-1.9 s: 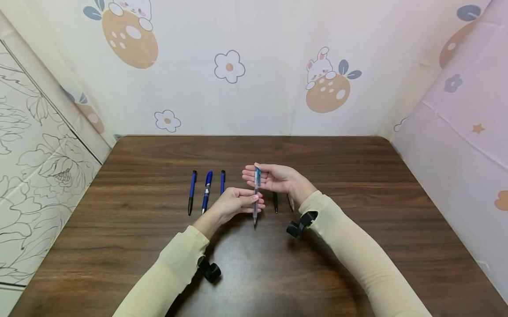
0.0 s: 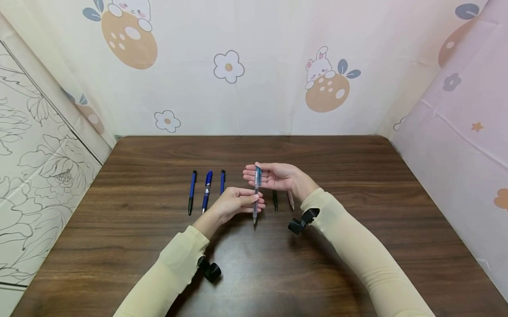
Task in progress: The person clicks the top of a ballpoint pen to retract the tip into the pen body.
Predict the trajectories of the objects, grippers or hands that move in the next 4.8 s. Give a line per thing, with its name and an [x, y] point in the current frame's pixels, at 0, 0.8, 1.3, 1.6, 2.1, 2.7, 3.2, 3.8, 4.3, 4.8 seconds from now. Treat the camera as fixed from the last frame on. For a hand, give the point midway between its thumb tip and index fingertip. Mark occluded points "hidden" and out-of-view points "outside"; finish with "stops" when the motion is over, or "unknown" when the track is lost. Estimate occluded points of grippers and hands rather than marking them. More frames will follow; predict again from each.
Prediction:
clear pen with light blue top: [256, 197] [255, 197] [256, 197] [256, 196] [246, 193] [238, 191] stops
left hand: [268, 197] [267, 199] [265, 198] [264, 197] [255, 194] [247, 192] [244, 192] [245, 193] [245, 187] [261, 181]
right hand: [257, 165] [257, 165] [257, 164] [256, 163] [267, 166] [274, 171] [277, 172] [279, 172] [285, 175] [292, 176]

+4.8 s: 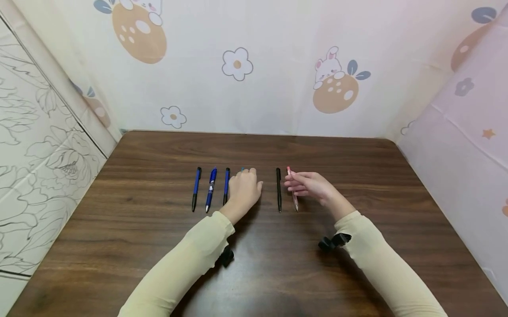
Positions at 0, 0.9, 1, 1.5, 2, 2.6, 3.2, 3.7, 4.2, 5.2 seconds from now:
black pen: [279, 189] [279, 189] [279, 189] [283, 180] [282, 180] [281, 183] [283, 182] [283, 182] [283, 191] [269, 187]
left hand: [266, 180] [286, 184] [286, 185] [291, 185] [292, 188] [286, 190] [280, 191] [280, 191] [279, 194] [274, 194]
right hand: [297, 176] [305, 178] [305, 178] [306, 178] [306, 178] [302, 174] [295, 170] [288, 168] [279, 167] [271, 161]

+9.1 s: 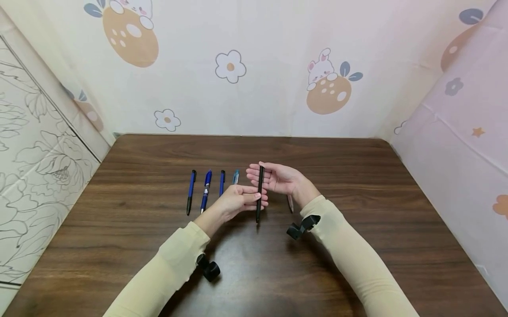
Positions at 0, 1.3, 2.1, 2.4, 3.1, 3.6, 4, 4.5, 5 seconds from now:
left hand: [271, 196] [271, 198] [271, 197] [270, 198] [269, 198] [269, 198] [265, 196] [260, 193] [259, 196]
right hand: [262, 165] [263, 164] [263, 163] [263, 164] [266, 165] [265, 163] [276, 160] [286, 162] [289, 164]

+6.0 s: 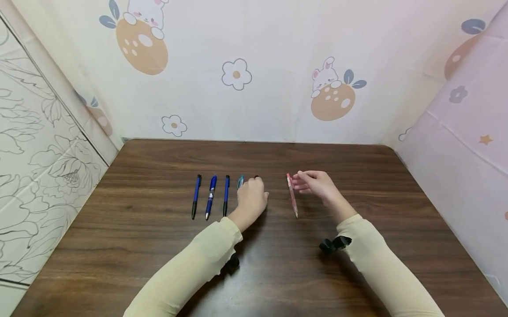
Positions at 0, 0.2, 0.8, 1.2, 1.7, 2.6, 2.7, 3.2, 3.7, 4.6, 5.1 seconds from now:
left hand: [272, 191] [284, 191] [306, 196] [303, 196] [297, 198] [290, 197] [290, 197] [290, 201] [289, 200] [287, 203] [286, 203]
right hand: [304, 175] [307, 176] [316, 180] [320, 182] [316, 178] [296, 173] [294, 172] [291, 173] [288, 173] [283, 172] [282, 168]

